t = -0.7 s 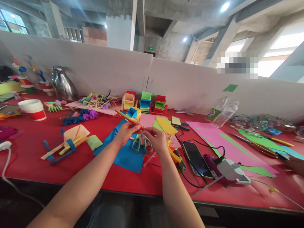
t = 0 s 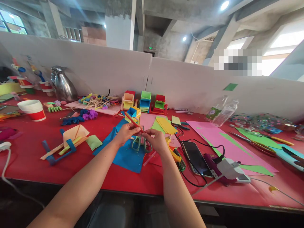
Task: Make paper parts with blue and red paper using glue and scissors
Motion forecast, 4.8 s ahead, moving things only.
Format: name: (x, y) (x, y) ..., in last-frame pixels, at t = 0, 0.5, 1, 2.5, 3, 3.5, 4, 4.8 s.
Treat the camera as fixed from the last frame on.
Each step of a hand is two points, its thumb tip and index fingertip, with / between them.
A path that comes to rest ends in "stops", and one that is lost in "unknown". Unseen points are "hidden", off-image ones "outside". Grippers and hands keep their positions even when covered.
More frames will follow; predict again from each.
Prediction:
red paper strip: (139, 127) (139, 129) (143, 132) (144, 135) (145, 136) (144, 137) (144, 137) (145, 141)
left hand: (141, 129)/(142, 128) (142, 129)/(142, 130) (138, 127)/(139, 125) (143, 131)/(142, 125) (138, 125)/(138, 123) (137, 125)/(137, 122) (140, 126)/(139, 124) (137, 123)/(137, 125)

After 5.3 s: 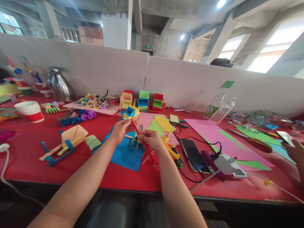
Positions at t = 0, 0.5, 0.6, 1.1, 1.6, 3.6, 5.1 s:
small light green paper piece: (93, 142) (93, 142) (93, 142) (93, 142) (93, 142) (133, 108) (147, 121)
left hand: (133, 120)/(135, 121) (132, 119)/(133, 121) (131, 119)/(133, 121) (135, 121)/(137, 123) (136, 123)/(135, 129) unknown
right hand: (138, 136)/(139, 137) (137, 136)/(138, 138) (137, 136)/(138, 138) (142, 129)/(143, 131) (142, 128)/(142, 130) (127, 114)/(133, 106) (144, 123)/(148, 122)

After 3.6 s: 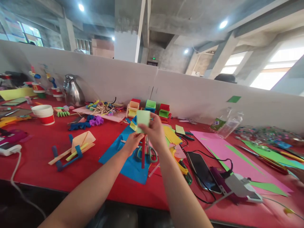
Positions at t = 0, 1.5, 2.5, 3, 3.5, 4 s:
red paper strip: hidden (147, 149) (145, 146) (145, 148) (145, 151) (139, 150)
small light green paper piece: (143, 119) (155, 133) (157, 133) (156, 135) (163, 130) (167, 131)
right hand: (138, 125)/(143, 117) (152, 134)/(156, 133) (157, 134)/(158, 130) (156, 135)/(158, 133) (164, 132)/(165, 131) (166, 134)/(166, 131)

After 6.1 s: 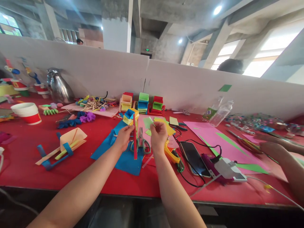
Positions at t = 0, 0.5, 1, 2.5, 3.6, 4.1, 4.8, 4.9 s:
red paper strip: (135, 137) (127, 145) (139, 143) (151, 119) (143, 136) (164, 124) (156, 119) (148, 128)
small light green paper piece: (148, 123) (108, 133) (103, 143) stops
green-handled scissors: (142, 144) (142, 144) (142, 144) (142, 144) (150, 136) (161, 124) (164, 128) (164, 128)
left hand: (136, 125)/(135, 127) (131, 139)/(131, 144) (146, 135)/(144, 138) (133, 136)/(135, 136) (140, 148)/(146, 140) (137, 158)/(141, 150) (132, 134)/(131, 136) (133, 131)/(131, 134)
right hand: (152, 125)/(154, 125) (122, 132)/(122, 128) (153, 123)/(151, 125) (149, 126)/(149, 130) (150, 145)/(148, 145) (163, 131)/(162, 134) (152, 129)/(150, 133) (146, 134)/(144, 139)

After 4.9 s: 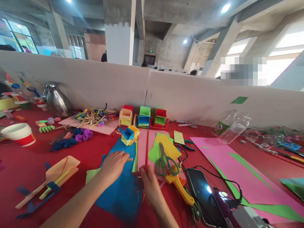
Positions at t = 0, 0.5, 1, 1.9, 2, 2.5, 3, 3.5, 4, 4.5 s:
red paper strip: (147, 155) (141, 168) (151, 163) (130, 150) (140, 140) (155, 155) (148, 168) (133, 187) (133, 188) (133, 183)
wooden craft stick: (130, 160) (130, 160) (130, 160) (130, 160) (130, 160) (130, 160) (130, 160) (130, 164) (122, 166) (122, 166)
left hand: (129, 159)/(127, 162) (128, 164)/(126, 169) (119, 151)/(122, 144) (131, 152)/(135, 152) (125, 150)/(129, 146) (126, 165)/(127, 159) (129, 164)/(126, 165) (128, 164)/(127, 166) (113, 150)/(112, 148) (140, 208)/(140, 194)
right hand: (144, 165)/(142, 170) (151, 181)/(151, 183) (159, 172)/(157, 168) (150, 161)/(148, 157) (157, 155)/(156, 152) (162, 160)/(161, 158) (147, 177)/(144, 168) (140, 195)/(137, 184) (137, 170)/(134, 166) (133, 159)/(133, 155)

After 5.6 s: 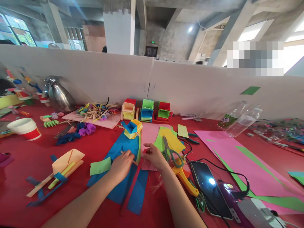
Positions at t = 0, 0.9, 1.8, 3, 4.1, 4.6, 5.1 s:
red paper strip: (133, 181) (131, 172) (132, 170) (144, 155) (139, 166) (141, 165) (137, 170)
left hand: (131, 160)/(133, 161) (136, 164)/(135, 167) (134, 167)/(134, 167) (124, 146)/(130, 142) (127, 150)/(127, 161) (133, 154)/(134, 160) (135, 164)/(134, 166)
right hand: (142, 153)/(143, 146) (143, 157)/(142, 142) (141, 162)/(140, 154) (150, 156)/(147, 152) (153, 156)/(147, 161) (152, 157)/(150, 161) (145, 167)/(144, 169)

